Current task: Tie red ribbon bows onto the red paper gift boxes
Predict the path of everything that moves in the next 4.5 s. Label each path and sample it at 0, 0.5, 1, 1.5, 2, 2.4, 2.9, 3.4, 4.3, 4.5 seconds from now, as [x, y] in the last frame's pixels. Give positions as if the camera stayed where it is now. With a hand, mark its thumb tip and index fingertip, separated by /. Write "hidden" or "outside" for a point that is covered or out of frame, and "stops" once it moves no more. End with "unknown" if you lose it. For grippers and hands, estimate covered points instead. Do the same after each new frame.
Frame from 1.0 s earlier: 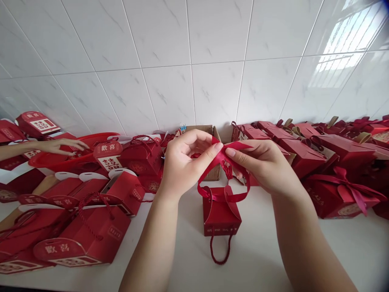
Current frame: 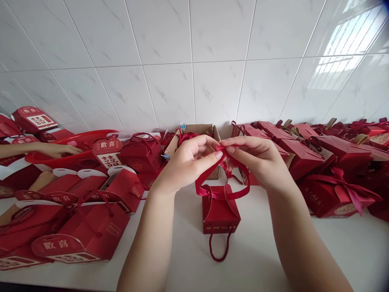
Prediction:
red satin ribbon: [223, 154] [222, 159] [223, 161] [222, 160] [219, 159] [218, 161] [220, 158] [225, 169] [220, 188] [220, 190]
left hand: [225, 153]/[226, 152] [218, 152]/[217, 160] [225, 157]/[220, 170] [215, 167]/[219, 166] [211, 160]/[216, 153] [204, 160]/[208, 150] [202, 149]/[204, 153] [193, 158]/[187, 159] [172, 180]/[169, 185] [168, 182]/[167, 187]
right hand: [230, 149]/[222, 144] [238, 165]/[221, 170] [233, 166]/[220, 170] [234, 166]/[218, 167] [234, 164]/[217, 166] [241, 165]/[227, 173] [249, 167]/[231, 167] [262, 177]/[252, 169] [275, 180]/[274, 178] [273, 183]/[272, 180]

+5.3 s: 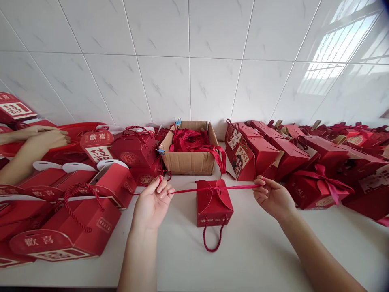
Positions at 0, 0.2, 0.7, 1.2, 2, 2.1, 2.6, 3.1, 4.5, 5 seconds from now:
small red gift box with cord handle: [214, 204] [214, 204] [214, 204] [214, 204] [214, 204] [214, 204] [214, 204] [213, 204] [230, 227] [232, 231]
red satin ribbon: [214, 189] [213, 189] [214, 191] [214, 192] [214, 192] [214, 192] [214, 192] [212, 191] [238, 205] [237, 203]
left hand: [162, 180]/[160, 182] [161, 181]/[157, 184] [158, 180]/[156, 185] [158, 180]/[155, 185] [158, 180]/[156, 183] [157, 181]/[156, 184] [157, 181]/[156, 184] [169, 180]/[165, 179] [226, 222]/[226, 210] [231, 203]/[234, 201]
right hand: [261, 181]/[264, 179] [261, 182]/[265, 180] [258, 182]/[262, 181] [260, 182]/[264, 181] [263, 181]/[269, 180] [264, 182]/[269, 180] [267, 181]/[273, 181] [259, 180]/[258, 178] [246, 210]/[241, 221] [242, 208]/[229, 202]

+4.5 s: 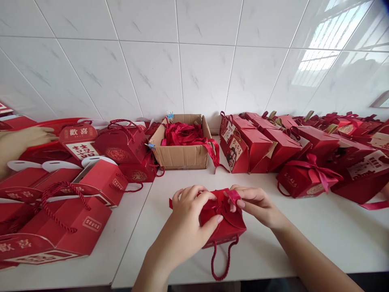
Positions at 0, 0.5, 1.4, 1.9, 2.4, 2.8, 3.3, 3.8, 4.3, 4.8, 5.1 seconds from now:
red satin ribbon: [230, 197] [229, 195] [228, 194] [225, 194] [223, 195] [224, 196] [224, 196] [224, 195] [220, 198] [218, 199] [217, 201]
left hand: [217, 214]/[217, 203] [223, 195]/[225, 193] [224, 191]/[227, 195] [221, 191]/[223, 195] [212, 193]/[218, 190] [226, 191]/[223, 193] [224, 191]/[222, 193] [228, 191]/[229, 194] [202, 197]/[195, 196] [202, 197]/[198, 208] [201, 206]/[186, 227]
right hand: [237, 202]/[232, 213] [233, 199]/[220, 194] [231, 199]/[231, 193] [230, 200]/[223, 187] [225, 200]/[224, 204] [223, 204]/[223, 204] [227, 200]/[229, 208] [224, 201]/[226, 196] [225, 204]/[222, 206] [226, 201]/[226, 208] [224, 201]/[222, 207]

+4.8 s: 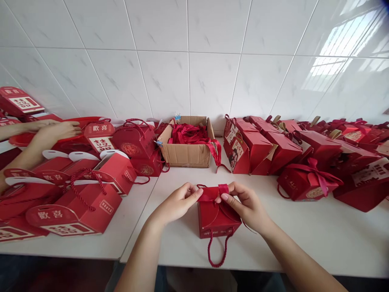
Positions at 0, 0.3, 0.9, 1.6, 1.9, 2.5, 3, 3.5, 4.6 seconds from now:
small red gift box with cord handle: [219, 214] [220, 215] [227, 218] [224, 217] [223, 216] [219, 217] stops
red satin ribbon: [216, 192] [214, 193] [236, 191] [227, 187] [224, 190] [223, 188] [223, 190] [220, 190] [220, 192]
left hand: [201, 190]/[198, 200] [200, 196]/[186, 213] [250, 181]/[256, 192] [223, 178]/[221, 181] [220, 187]/[219, 191] [224, 194]/[222, 193] [225, 196]/[220, 194] [222, 196]/[222, 195] [219, 191]/[220, 195]
right hand: [222, 193]/[222, 200] [221, 193]/[219, 200] [225, 197]/[229, 206] [225, 190]/[223, 204] [226, 189]/[226, 204] [225, 193]/[224, 201] [226, 193]/[224, 197] [226, 193]/[229, 191] [223, 195]/[220, 205]

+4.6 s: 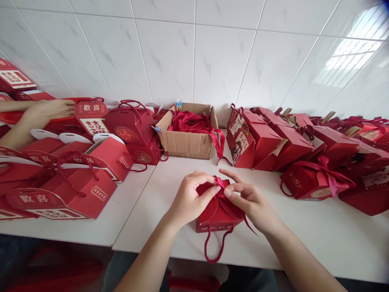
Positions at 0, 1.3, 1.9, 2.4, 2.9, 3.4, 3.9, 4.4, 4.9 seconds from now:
small red gift box with cord handle: [219, 210] [218, 211] [219, 211] [219, 211] [218, 212] [214, 220] [206, 219] stops
red satin ribbon: [221, 186] [220, 189] [220, 189] [219, 189] [219, 189] [222, 199] [214, 199] stops
left hand: [220, 185]/[221, 189] [212, 191]/[214, 196] [214, 197]/[216, 201] [215, 198]/[219, 198] [211, 193]/[213, 200] [209, 196]/[214, 199] [203, 195]/[208, 195] [208, 202]/[213, 199] [204, 198]/[204, 199]
right hand: [225, 189]/[219, 200] [226, 188]/[224, 203] [226, 188]/[224, 202] [225, 188]/[222, 203] [227, 188]/[223, 201] [228, 205]/[218, 205] [227, 229]/[212, 205] [224, 234]/[209, 202] [224, 233]/[209, 203]

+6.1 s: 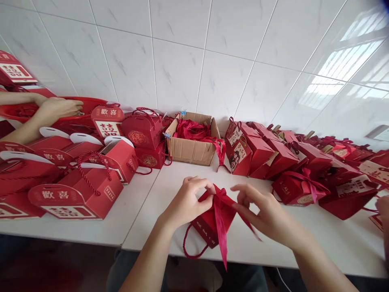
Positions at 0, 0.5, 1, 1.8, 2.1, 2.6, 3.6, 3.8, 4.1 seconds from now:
left hand: [210, 196]/[214, 197] [208, 196]/[214, 193] [211, 194]/[216, 188] [207, 197]/[213, 197] [210, 199]/[216, 200] [213, 203]/[217, 198] [214, 192]/[214, 203] [215, 193]/[216, 202] [219, 199]/[214, 204]
right hand: [238, 205]/[231, 197] [231, 195]/[216, 193] [227, 198]/[216, 207] [227, 198]/[219, 210] stops

